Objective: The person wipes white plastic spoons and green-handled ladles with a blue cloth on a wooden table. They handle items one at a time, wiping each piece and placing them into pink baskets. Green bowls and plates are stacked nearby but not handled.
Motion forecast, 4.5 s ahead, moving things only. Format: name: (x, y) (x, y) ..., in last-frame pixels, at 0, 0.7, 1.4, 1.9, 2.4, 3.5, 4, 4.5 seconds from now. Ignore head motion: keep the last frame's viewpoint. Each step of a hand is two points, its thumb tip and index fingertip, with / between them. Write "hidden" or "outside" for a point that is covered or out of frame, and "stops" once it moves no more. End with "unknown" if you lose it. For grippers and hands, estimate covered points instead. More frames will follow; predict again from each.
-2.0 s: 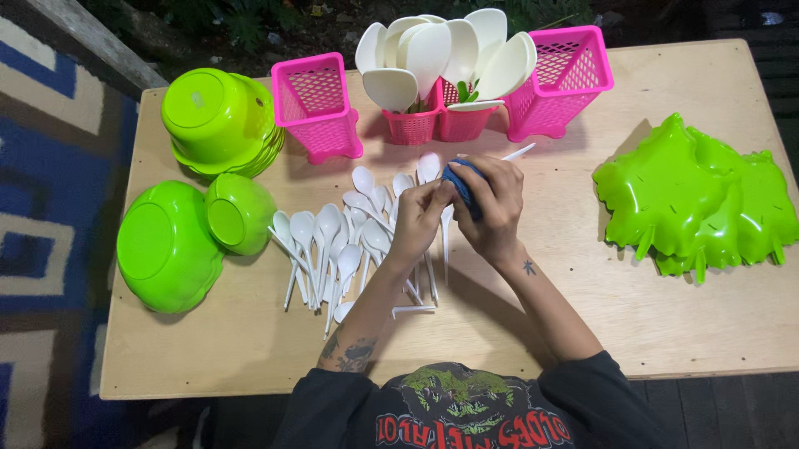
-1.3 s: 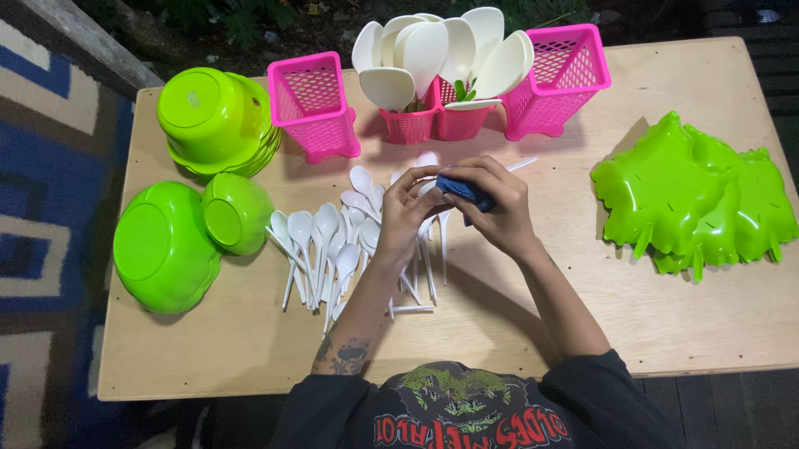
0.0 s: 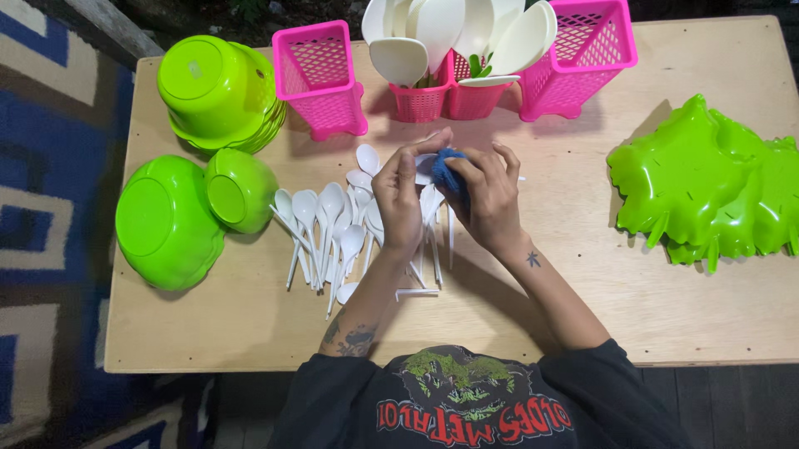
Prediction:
blue cloth: (447, 171) (462, 175) (460, 177) (462, 175) (451, 180) (417, 198) (484, 191) (500, 181)
white plastic spoon: (462, 173) (263, 89) (288, 70) (289, 82) stops
pile of white plastic spoons: (358, 224) (358, 224) (358, 224) (358, 224) (358, 224) (369, 218) (437, 205) (450, 201)
left hand: (406, 150)/(440, 143) (210, 83)/(236, 72) (252, 46)/(255, 37) (248, 50)/(246, 44) (351, 172)/(344, 156) (383, 251)/(356, 199) (442, 230)/(422, 186) (421, 206)/(411, 173)
right hand: (440, 183)/(455, 159) (454, 185)/(460, 161) (451, 185)/(455, 159) (452, 184)/(457, 157) (438, 187)/(445, 163) (409, 222)/(402, 187) (474, 208)/(466, 179) (484, 195)/(481, 157)

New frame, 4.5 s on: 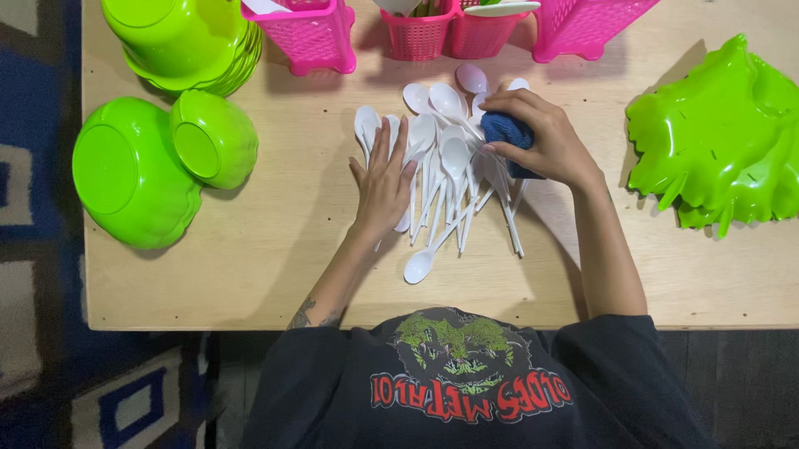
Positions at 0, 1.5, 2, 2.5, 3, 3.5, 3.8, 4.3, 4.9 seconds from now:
blue cloth: (506, 135) (434, 140) (422, 146) (416, 192) (416, 108) (427, 94) (423, 123) (408, 136) (418, 158)
white plastic spoon: hidden (419, 147) (396, 127) (375, 112) (407, 145) (409, 148) (402, 129) (386, 117) (381, 126)
pile of white plastic spoons: (446, 162) (415, 193) stops
left hand: (415, 161)/(404, 123) (392, 84)/(452, 71) (353, 70)/(408, 49) (373, 59)/(371, 41) (337, 89)/(406, 39) (341, 123)/(413, 45) (329, 120)/(408, 39) (313, 108)/(374, 12) (364, 85)/(373, 60)
right hand: (486, 151)/(485, 106) (422, 143)/(427, 123) (409, 155)/(408, 135) (416, 209)/(404, 189) (400, 126)/(401, 98) (419, 107)/(415, 78) (400, 138)/(397, 114) (394, 140)/(398, 119) (403, 153)/(409, 133)

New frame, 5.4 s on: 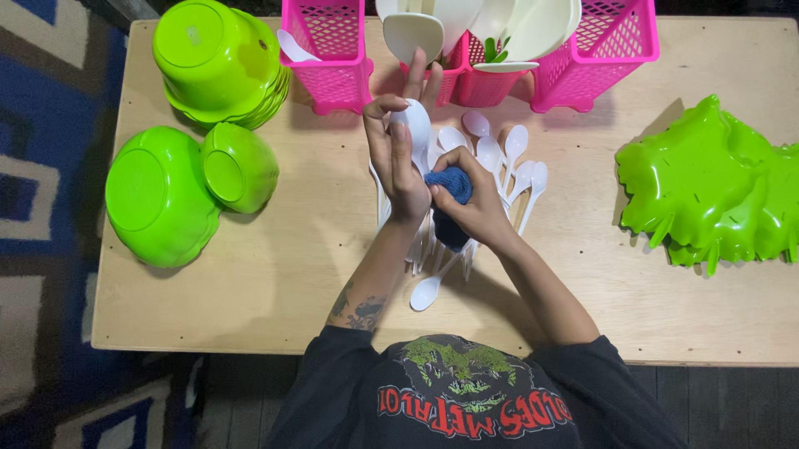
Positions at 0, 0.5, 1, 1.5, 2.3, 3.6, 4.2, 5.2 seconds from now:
blue cloth: (451, 193) (470, 171) (464, 195) (496, 180) (437, 165) (475, 187) (486, 146) (499, 138)
white plastic spoon: (421, 156) (443, 143) (423, 131) (392, 148) (429, 167) (435, 136) (473, 124) (472, 140)
left hand: (405, 118)/(411, 102) (422, 123)/(440, 124) (386, 107)/(409, 98) (316, 104)/(373, 92) (397, 119)/(459, 106) (409, 125)/(413, 85) (462, 158)/(462, 131) (461, 166)/(473, 142)
right hand: (433, 189)/(441, 171) (455, 170)/(466, 143) (451, 188)/(458, 161) (487, 174)/(490, 154) (434, 181)/(428, 161) (461, 188)/(469, 170) (475, 153)/(480, 135) (485, 153)/(486, 131)

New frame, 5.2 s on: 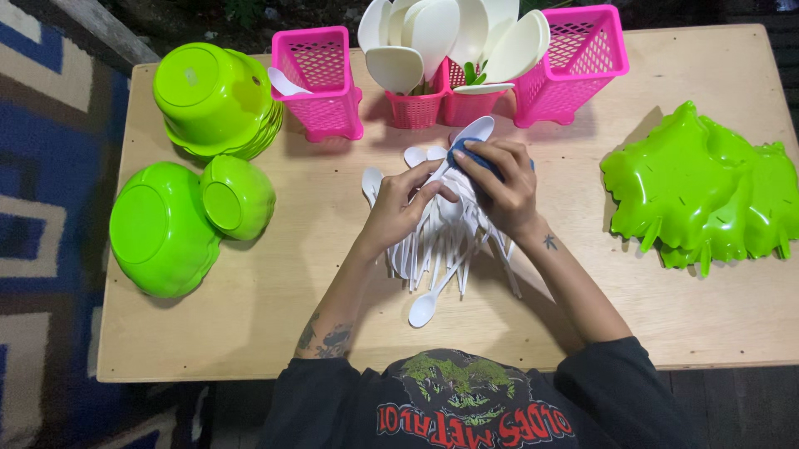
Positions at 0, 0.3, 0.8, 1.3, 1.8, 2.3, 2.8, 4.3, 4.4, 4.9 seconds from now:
blue cloth: (474, 155) (469, 157) (445, 194) (442, 204) (449, 205) (448, 201) (499, 159) (467, 160) (447, 152) (459, 150)
white plastic spoon: (449, 157) (442, 168) (451, 149) (452, 156) (448, 175) (451, 169) (461, 179) (454, 145) (466, 135) (466, 126)
left hand: (441, 183)/(452, 159) (434, 207)/(443, 170) (396, 169)/(451, 146) (372, 160)/(454, 150) (372, 168)/(454, 169) (385, 167)/(456, 165) (449, 208)/(461, 177) (437, 183)/(432, 178) (442, 186)/(436, 185) (468, 204)/(475, 204)
right hand: (463, 169)/(460, 148) (463, 180)/(455, 157) (441, 215)/(432, 196) (439, 228)/(424, 207) (444, 231)/(427, 210) (444, 226)/(430, 206) (487, 169)/(484, 149) (483, 150)/(472, 125) (455, 169)/(460, 136) (463, 168)/(457, 153)

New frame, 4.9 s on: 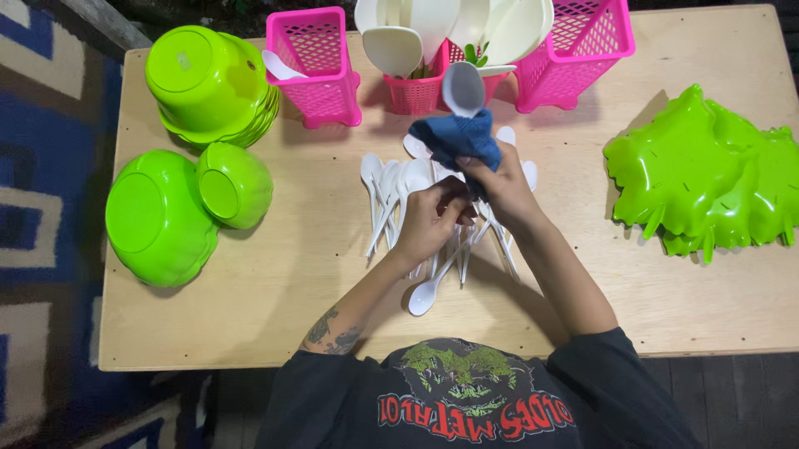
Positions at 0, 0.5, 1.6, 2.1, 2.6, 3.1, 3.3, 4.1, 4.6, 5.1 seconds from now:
blue cloth: (458, 140) (452, 180) (474, 181) (502, 164) (496, 176) (430, 166) (380, 177) (417, 164) (436, 162) (430, 148)
white plastic spoon: (466, 115) (431, 161) (256, 88) (290, 42) (301, 48) stops
white plastic spoon: hidden hidden hidden hidden hidden hidden hidden (448, 150) (440, 143) (432, 131)
left hand: (467, 195)/(475, 195) (434, 146)/(430, 134) (220, 69)/(229, 71) (263, 5)/(256, 14) (320, 22)/(288, 13) (426, 159)/(409, 162) (369, 154)/(361, 165) (417, 164)/(412, 139) (440, 175)/(449, 147) (438, 160)/(438, 126)
right hand: (463, 158)/(456, 143) (454, 190)/(450, 172) (472, 176)/(471, 166) (503, 166)/(496, 138) (490, 171)/(492, 135) (468, 162)/(467, 130) (477, 158)/(478, 145) (450, 132)/(446, 124) (465, 131)/(436, 108) (467, 125)/(430, 103)

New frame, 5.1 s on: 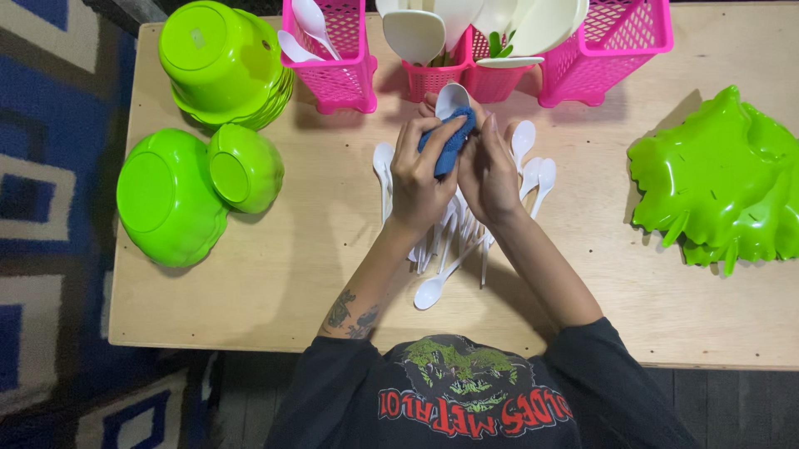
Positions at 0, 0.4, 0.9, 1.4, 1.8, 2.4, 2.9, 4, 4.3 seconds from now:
blue cloth: (449, 140) (440, 146) (456, 165) (456, 163) (438, 156) (459, 171) (450, 187) (440, 148) (448, 152)
white plastic spoon: (452, 122) (450, 122) (481, 133) (487, 123) (480, 131) (490, 144) (504, 133) (454, 138) (457, 141)
left hand: (456, 153)/(460, 117) (448, 156)/(449, 124) (456, 179)/(473, 147) (473, 175)/(480, 149) (453, 155)/(437, 135) (472, 166)/(464, 155) (461, 182)/(457, 175) (439, 144)/(444, 120) (450, 155)/(456, 130)
right hand: (489, 118)/(452, 93) (470, 122)/(451, 88) (503, 114)/(503, 70) (489, 119)/(501, 87) (492, 113)/(502, 86) (506, 115)/(506, 95) (536, 97)/(539, 65) (468, 157)/(451, 165) (469, 159)/(452, 164)

